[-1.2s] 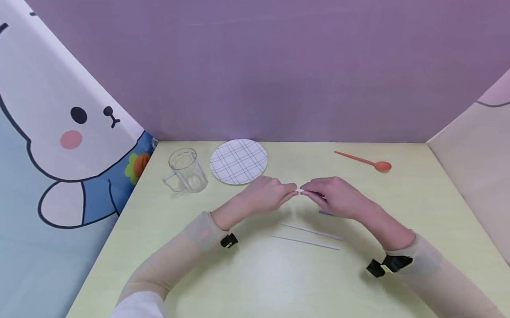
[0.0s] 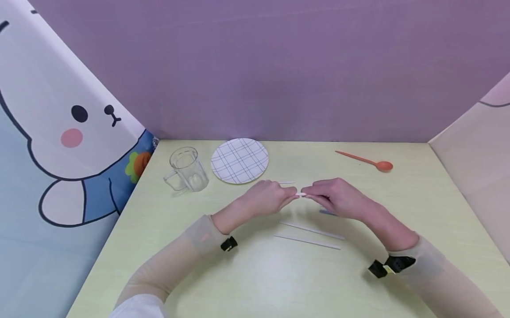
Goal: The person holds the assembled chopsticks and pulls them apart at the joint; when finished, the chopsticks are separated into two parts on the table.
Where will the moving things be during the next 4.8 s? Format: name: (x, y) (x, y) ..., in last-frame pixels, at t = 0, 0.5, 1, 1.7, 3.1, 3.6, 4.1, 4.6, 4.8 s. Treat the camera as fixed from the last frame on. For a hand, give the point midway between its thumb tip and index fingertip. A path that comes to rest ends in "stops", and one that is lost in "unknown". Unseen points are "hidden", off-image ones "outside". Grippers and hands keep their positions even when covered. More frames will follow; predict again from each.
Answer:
thin white stick: (300, 194) (329, 195) (355, 196) (337, 217) hidden hidden (339, 221) stops
thin white stick: (312, 231) (312, 231) (312, 231) (312, 231) (309, 232) (306, 229) (305, 195) (297, 192) (296, 191)
left hand: (289, 199) (246, 190) (258, 199) (262, 211) (291, 224) (293, 227) (295, 200) (288, 198) (287, 196)

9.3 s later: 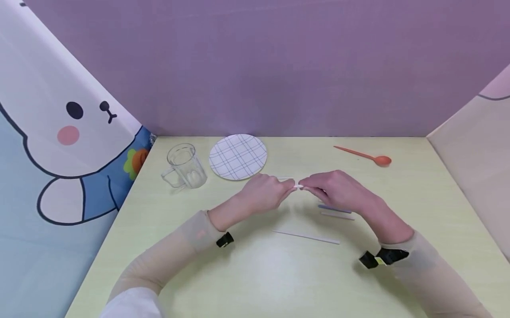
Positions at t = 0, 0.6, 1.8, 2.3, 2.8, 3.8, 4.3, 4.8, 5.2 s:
thin white stick: (298, 185) (296, 184) (294, 188) (328, 179) (349, 190) (333, 220) hidden hidden hidden
thin white stick: (307, 238) (307, 238) (307, 238) (307, 238) (307, 238) (307, 238) (302, 235) (298, 218) (296, 199)
left hand: (287, 192) (284, 190) (281, 195) (266, 192) (252, 200) (259, 214) (280, 226) (286, 221) (285, 203)
right hand: (303, 191) (307, 191) (306, 195) (320, 184) (343, 192) (328, 221) (316, 235) (305, 221) (299, 203)

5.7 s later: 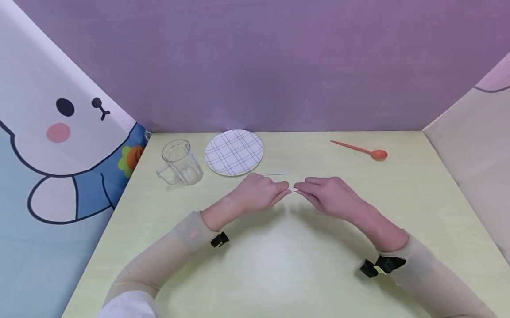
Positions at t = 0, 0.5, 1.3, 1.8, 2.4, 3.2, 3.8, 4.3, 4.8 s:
thin white stick: (292, 189) (293, 190) (296, 189) (301, 181) (300, 181) (299, 188) (298, 190) (360, 165) hidden
left hand: (281, 194) (282, 193) (284, 194) (290, 187) (288, 187) (286, 193) (285, 193) (255, 187) unknown
right hand: (297, 193) (300, 192) (302, 190) (305, 184) (307, 188) (310, 194) (308, 195) (349, 168) unknown

